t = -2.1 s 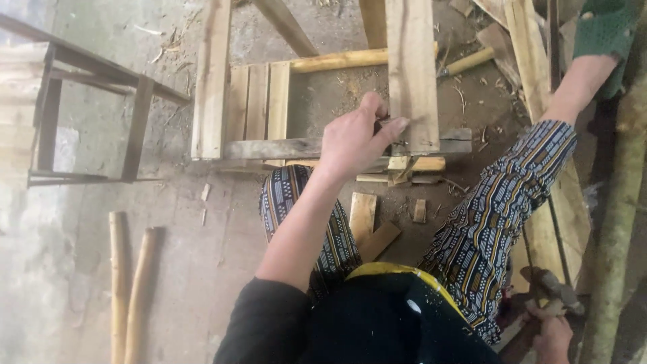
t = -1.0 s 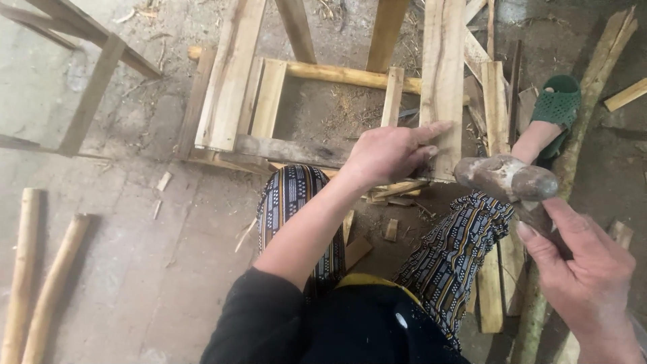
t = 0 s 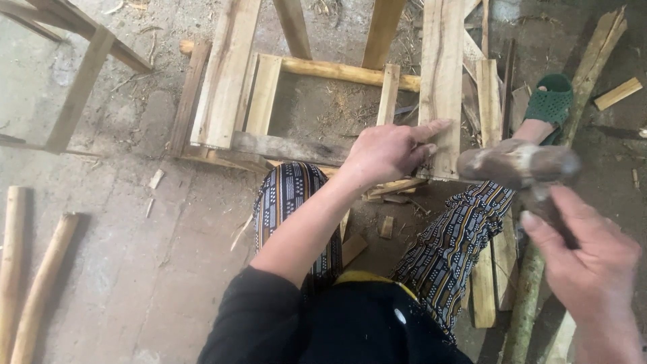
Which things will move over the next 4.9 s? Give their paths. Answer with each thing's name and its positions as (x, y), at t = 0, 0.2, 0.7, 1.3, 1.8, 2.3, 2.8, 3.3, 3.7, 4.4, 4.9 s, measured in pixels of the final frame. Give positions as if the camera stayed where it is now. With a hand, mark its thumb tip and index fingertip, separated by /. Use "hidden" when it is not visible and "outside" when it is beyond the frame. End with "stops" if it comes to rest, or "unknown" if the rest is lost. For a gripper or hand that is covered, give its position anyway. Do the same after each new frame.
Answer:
hammer with metal head and wooden handle: (536, 192) (514, 188) (522, 186) (548, 185) (553, 188) (554, 188) (551, 188) (549, 189) (514, 190) (551, 194) (554, 190)
right hand: (532, 221)/(552, 183) (523, 221)/(536, 183) (532, 221)/(541, 180) (541, 215)/(544, 186) (548, 219)/(561, 180) (545, 218)/(553, 186) (545, 220)/(557, 183) (541, 216)/(554, 180) (517, 220)/(529, 183) (541, 221)/(563, 181) (543, 217)/(566, 181)

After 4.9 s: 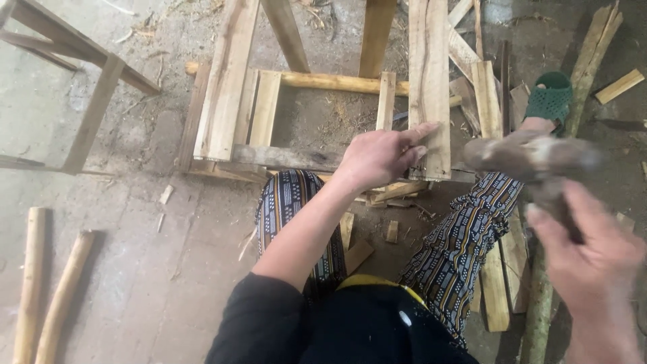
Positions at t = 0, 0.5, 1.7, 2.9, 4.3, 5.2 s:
hammer with metal head and wooden handle: (545, 184) (518, 189) (514, 182) (492, 181) (486, 188) (489, 192)
left hand: (425, 152)/(434, 129) (426, 153)/(433, 129) (414, 150)/(434, 129) (416, 152)/(436, 127) (414, 152)/(432, 131) (407, 157)/(434, 130)
right hand: (536, 211)/(556, 174) (514, 215)/(526, 180) (507, 210)/(522, 174) (491, 205)/(502, 172) (482, 212)/(497, 177) (483, 214)/(491, 191)

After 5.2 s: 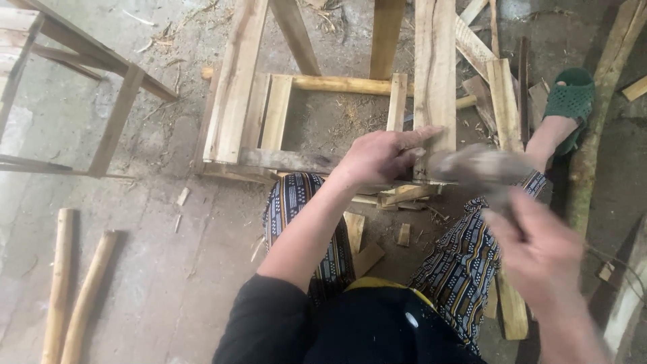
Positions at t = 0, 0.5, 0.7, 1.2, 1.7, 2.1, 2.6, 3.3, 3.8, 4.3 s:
hammer with metal head and wooden handle: (495, 192) (511, 188) (499, 183) (497, 187) (503, 184) (488, 185) (486, 189) (538, 294) (482, 330) (479, 326)
left hand: (413, 158)/(440, 129) (414, 154)/(437, 129) (419, 153)/(438, 129) (414, 158)/(437, 130) (414, 155)/(436, 135) (417, 154)/(435, 133) (416, 157)/(434, 133) (443, 181)/(439, 129) (438, 168)/(436, 134) (439, 170)/(437, 142)
right hand: (491, 215)/(497, 191) (504, 213)/(520, 176) (499, 206)/(508, 178) (496, 214)/(506, 180) (501, 208)/(513, 174) (487, 210)/(494, 176) (484, 214)/(491, 179) (529, 305)/(533, 307) (475, 331)/(478, 340) (467, 329)/(477, 334)

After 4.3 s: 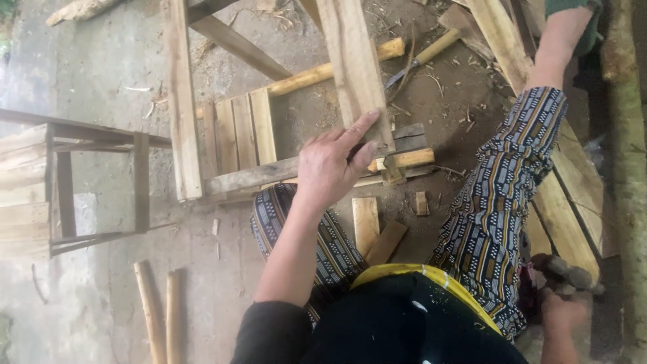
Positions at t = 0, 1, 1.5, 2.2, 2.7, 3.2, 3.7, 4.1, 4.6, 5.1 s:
hammer with metal head and wooden handle: (564, 285) (561, 274) (561, 274) (561, 274) (561, 274) (561, 274) hidden hidden hidden (544, 267)
left hand: (376, 143)/(371, 112) (384, 157)/(353, 89) (378, 155)/(355, 90) (375, 159)/(354, 91) (375, 156)/(356, 93) (371, 158)/(352, 95) (370, 159)/(350, 96) (355, 124)/(340, 96) (355, 126)/(345, 134) (364, 120)/(347, 142)
right hand: (549, 292)/(565, 295) (394, 168)/(401, 149) (395, 163)/(403, 162) (390, 158)/(398, 150) (391, 159)/(397, 151) (389, 157)/(402, 178) (381, 156)/(400, 175) (379, 159)/(401, 174) (528, 173)/(545, 147) (547, 255)/(559, 250)

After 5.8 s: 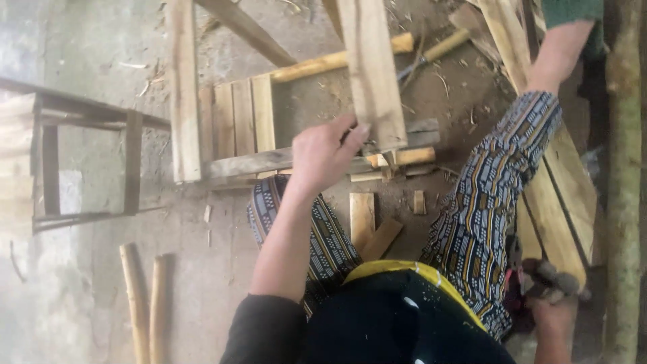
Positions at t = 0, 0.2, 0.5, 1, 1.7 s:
hammer with metal head and wooden handle: (551, 291) (551, 290) (558, 286) (586, 252) (485, 238)
left hand: (362, 126)/(354, 140) (364, 128)/(350, 122) (361, 130)/(342, 112) (364, 126)/(376, 89) (373, 125)/(387, 83)
right hand: (533, 303)/(549, 291) (537, 298)/(540, 295) (544, 289)/(550, 286) (575, 247)/(567, 251) (530, 216)/(523, 213)

